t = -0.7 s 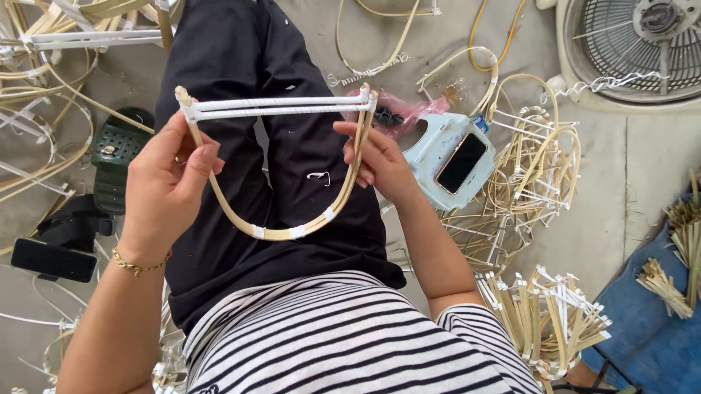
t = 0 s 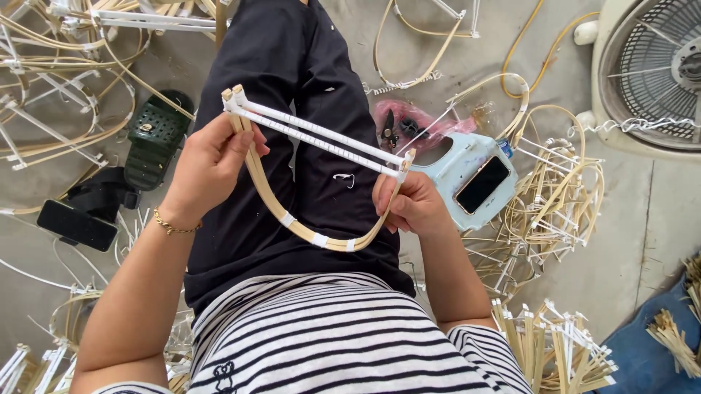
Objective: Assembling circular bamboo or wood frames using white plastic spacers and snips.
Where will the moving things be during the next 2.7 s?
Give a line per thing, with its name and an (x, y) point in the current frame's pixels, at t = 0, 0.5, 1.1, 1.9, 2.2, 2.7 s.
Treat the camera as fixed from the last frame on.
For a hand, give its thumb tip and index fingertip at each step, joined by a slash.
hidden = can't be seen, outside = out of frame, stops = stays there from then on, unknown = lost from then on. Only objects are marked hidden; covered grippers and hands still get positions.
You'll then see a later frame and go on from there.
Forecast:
U-shaped bamboo frame with white crossbars: (314, 175) (325, 100) (278, 182) (277, 183) (303, 178) (200, 225)
left hand: (248, 132)/(258, 139) (310, 143)/(309, 122) (344, 196)/(359, 182) (355, 219)/(350, 207) (357, 205)/(372, 189) (174, 121)/(180, 125)
right hand: (399, 198)/(385, 207) (316, 195)/(302, 185) (365, 174)/(368, 199) (360, 216)/(371, 237) (421, 147)/(396, 161) (369, 162)/(408, 157)

